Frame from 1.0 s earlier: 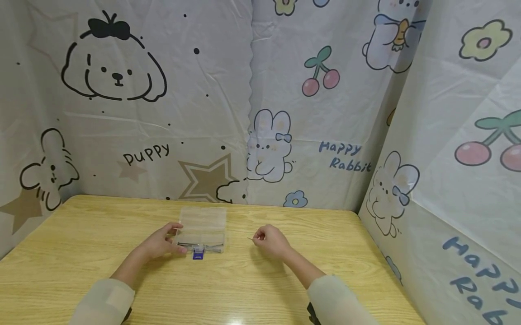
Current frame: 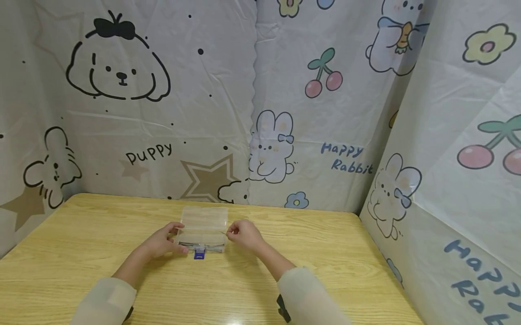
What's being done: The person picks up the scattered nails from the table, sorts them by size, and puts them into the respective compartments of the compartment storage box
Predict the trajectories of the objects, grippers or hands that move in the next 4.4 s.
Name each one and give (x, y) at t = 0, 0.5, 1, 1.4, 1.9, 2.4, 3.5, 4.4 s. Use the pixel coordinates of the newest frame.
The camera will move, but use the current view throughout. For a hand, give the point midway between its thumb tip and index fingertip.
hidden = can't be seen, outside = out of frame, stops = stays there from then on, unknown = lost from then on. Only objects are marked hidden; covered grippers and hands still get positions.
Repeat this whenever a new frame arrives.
small metal nail: (225, 233) (214, 232) (212, 233) (215, 233) (220, 233) stops
right hand: (228, 233) (219, 232) (217, 233) (217, 232) (230, 230) (244, 233) (266, 244) (266, 247)

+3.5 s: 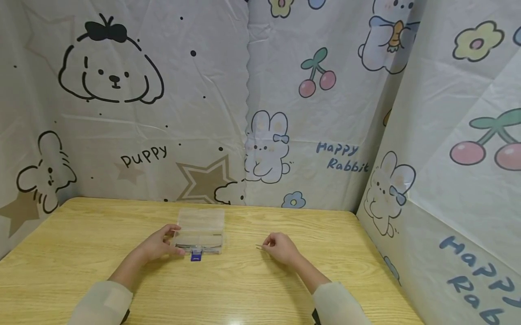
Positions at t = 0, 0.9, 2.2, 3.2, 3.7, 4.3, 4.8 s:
small metal nail: (259, 248) (259, 248) (260, 246) (237, 239) (229, 239) (221, 235) (215, 235)
right hand: (263, 245) (263, 248) (261, 246) (238, 239) (231, 239) (223, 235) (218, 235)

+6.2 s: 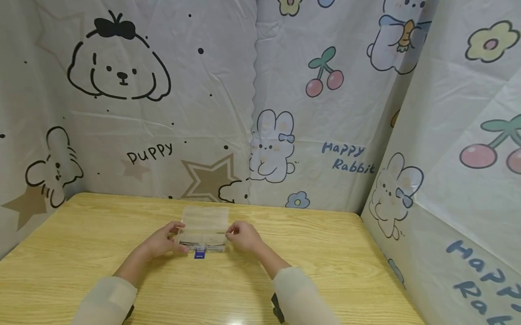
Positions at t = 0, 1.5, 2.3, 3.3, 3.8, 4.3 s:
small metal nail: (263, 244) (263, 244) (263, 244) (253, 238) (238, 233) (223, 233)
right hand: (227, 233) (259, 237) (266, 243) (255, 236) (240, 232) (226, 232)

